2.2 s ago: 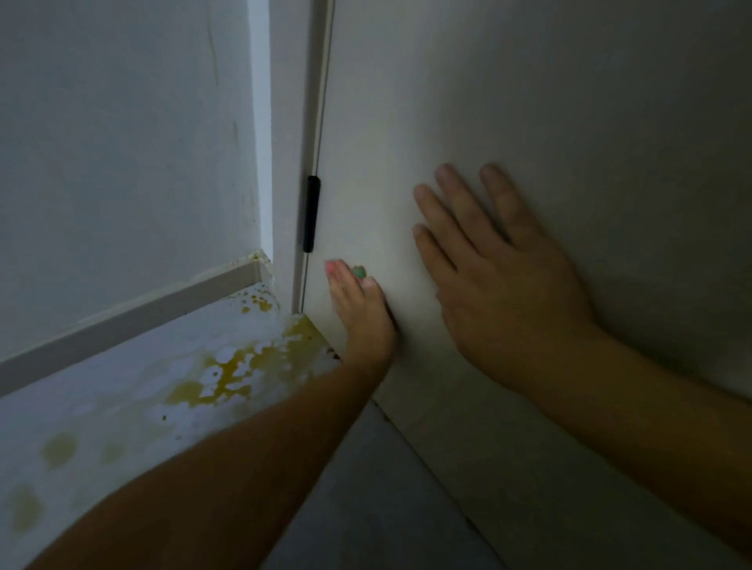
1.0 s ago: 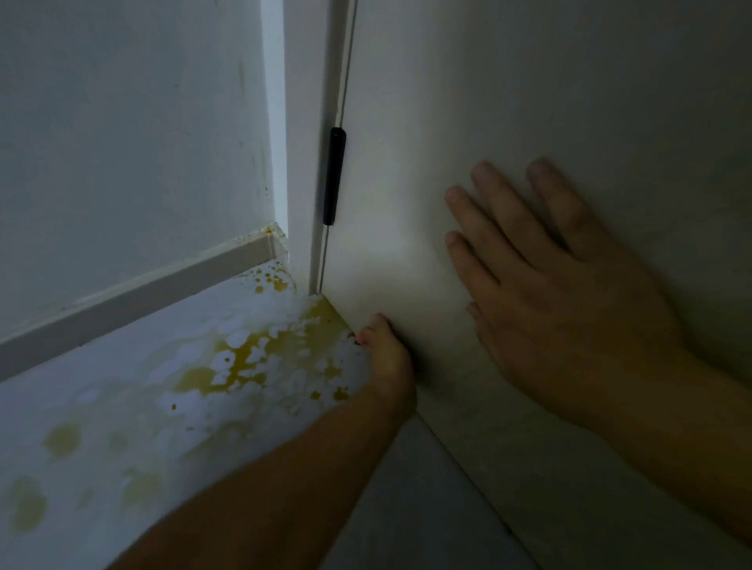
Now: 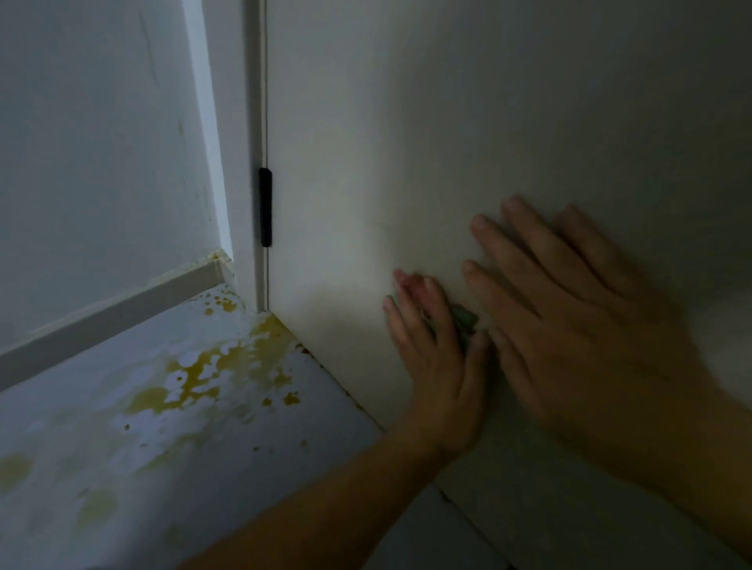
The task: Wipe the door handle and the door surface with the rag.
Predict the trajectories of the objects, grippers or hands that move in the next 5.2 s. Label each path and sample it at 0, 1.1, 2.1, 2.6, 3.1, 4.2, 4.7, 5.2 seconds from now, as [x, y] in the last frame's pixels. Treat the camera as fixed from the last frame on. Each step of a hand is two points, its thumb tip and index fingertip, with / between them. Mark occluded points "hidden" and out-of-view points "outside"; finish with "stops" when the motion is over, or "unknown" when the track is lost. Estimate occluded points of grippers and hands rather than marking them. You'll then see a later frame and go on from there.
green and pink rag: [435, 303] outside [508, 365] [420, 413] [402, 427] outside hidden outside
left hand: [473, 331]/[419, 278] outside [549, 378]/[480, 342] [426, 399]/[409, 400] [404, 401]/[419, 397] outside unknown
right hand: [500, 309]/[484, 249] outside [560, 355]/[548, 284] [481, 380]/[468, 320] [481, 374]/[469, 321] outside outside outside

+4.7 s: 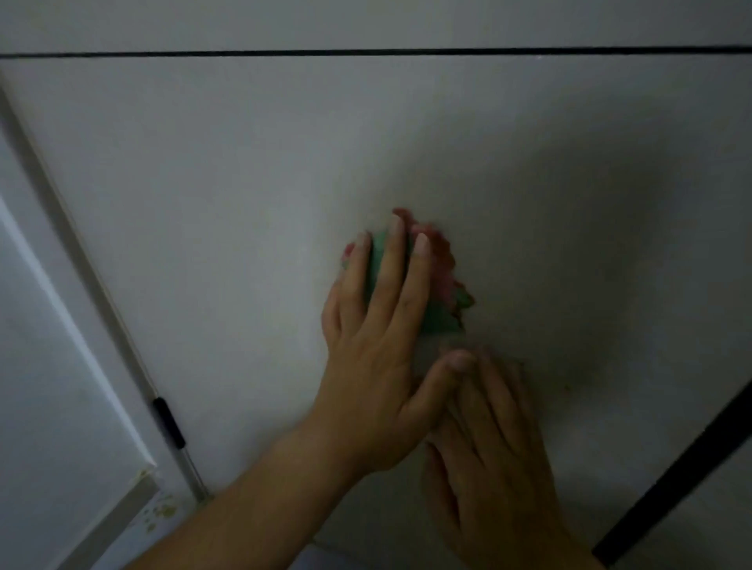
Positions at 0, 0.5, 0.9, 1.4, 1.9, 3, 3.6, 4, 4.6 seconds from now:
green and pink rag: [411, 274] [476, 307] [522, 335] [623, 159] outside outside outside outside outside
left hand: [462, 337]/[423, 235] [353, 292]/[370, 226] [349, 311]/[364, 227] [338, 324]/[377, 238] [483, 334]/[563, 243] [505, 493]/[540, 434] [554, 541]/[599, 483] [553, 548]/[600, 487] [543, 563]/[591, 508]
right hand: [431, 437]/[423, 369] [403, 344]/[457, 303] [435, 354]/[519, 337] [503, 231]/[617, 162] [690, 282]/outside [672, 551]/outside outside outside outside

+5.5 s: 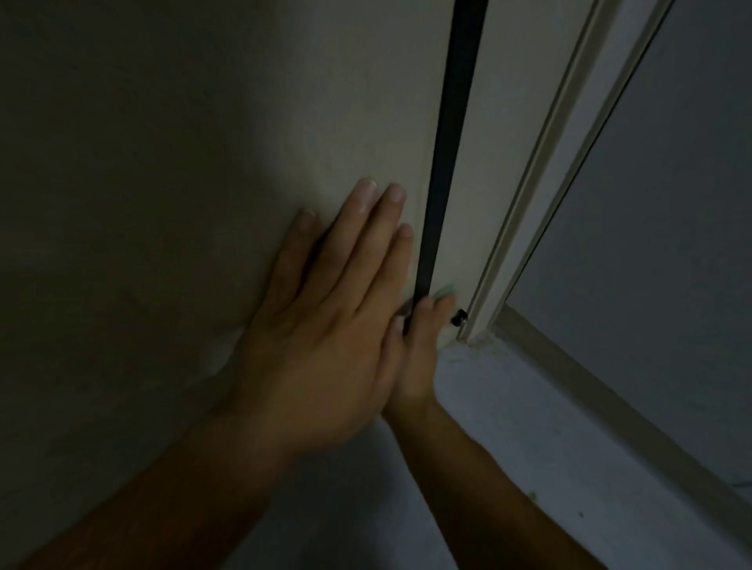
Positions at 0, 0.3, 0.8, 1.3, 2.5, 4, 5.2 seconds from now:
green and pink rag: [443, 296] [440, 287] [429, 199] outside [371, 324] [307, 286] hidden
left hand: [395, 301]/[398, 205] [279, 328]/[307, 226] unknown
right hand: [423, 292]/[427, 285] [401, 302]/[444, 284] [366, 214]/[439, 181] [180, 16]/outside [348, 340]/[392, 313] [196, 314]/[305, 249] unknown

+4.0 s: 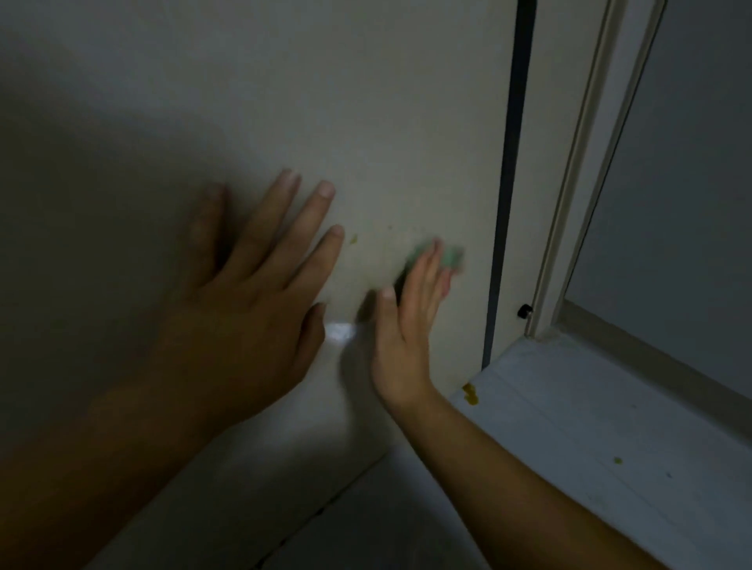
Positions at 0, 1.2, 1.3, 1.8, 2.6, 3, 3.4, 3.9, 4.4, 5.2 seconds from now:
green and pink rag: [441, 261] [247, 221] [222, 191] [262, 295] [382, 379] [391, 420] [401, 423] [363, 366] [247, 338] [95, 390]
left hand: [314, 294]/[323, 220] [140, 351]/[126, 230] [152, 358]/[123, 247] [148, 357]/[96, 245] [309, 404]/[322, 331] [316, 397]/[333, 332] [316, 398]/[333, 334] [274, 410]/[291, 348] [109, 466]/[78, 370] outside
right hand: [388, 279]/[434, 244] [216, 311]/[203, 223] [199, 301]/[175, 210] [252, 378]/[213, 317] [352, 422]/[374, 372] [367, 433]/[399, 401] [391, 421]/[402, 416] [311, 426]/[340, 365] [270, 419]/[193, 371] [149, 457]/[35, 451]

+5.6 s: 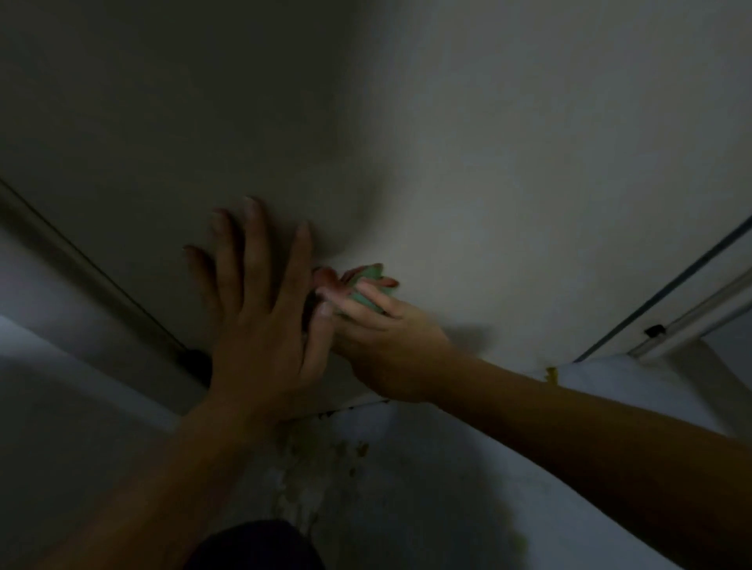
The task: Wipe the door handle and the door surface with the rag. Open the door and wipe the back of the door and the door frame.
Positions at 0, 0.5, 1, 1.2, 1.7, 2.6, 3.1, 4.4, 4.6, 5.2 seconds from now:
green and pink rag: [356, 288] [516, 299] [477, 378] [466, 379] [553, 381] hidden hidden hidden hidden hidden
beige door with black handle: [382, 170] [382, 170] [382, 170] [382, 170] [382, 170] [382, 170] outside outside outside outside
left hand: [324, 286]/[293, 217] [444, 329]/[446, 261] [442, 336]/[456, 281] [441, 336]/[452, 283] [531, 376]/[507, 308] unknown
right hand: [357, 344]/[315, 307] [466, 333]/[504, 290] [494, 368]/[476, 357] [486, 360]/[472, 365] [576, 368]/[557, 360] unknown

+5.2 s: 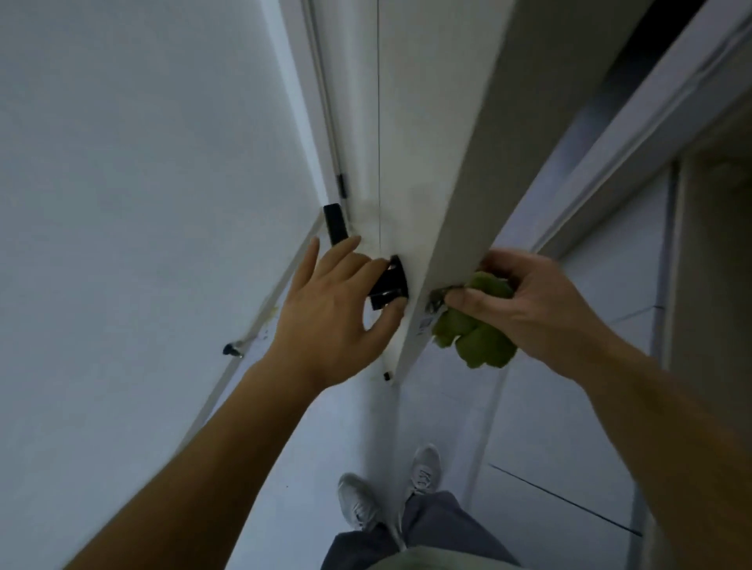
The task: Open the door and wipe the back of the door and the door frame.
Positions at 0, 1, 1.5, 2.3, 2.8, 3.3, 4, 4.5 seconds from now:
green and pink rag: [476, 323] [79, 294] [32, 258] [35, 254] [66, 192] [81, 192] [29, 223] [97, 119]
beige door with black handle: [429, 153] outside outside outside outside outside outside outside
left hand: [398, 295]/[388, 267] outside outside outside/[24, 260] outside/[10, 241] outside/[7, 240] outside/[11, 246] outside
right hand: [458, 295]/[446, 264] [54, 283]/[63, 268] [103, 247]/[29, 240] [107, 249]/[15, 234] [87, 193]/[54, 171] [84, 170]/[63, 181] [25, 178]/outside [92, 87]/[65, 89]

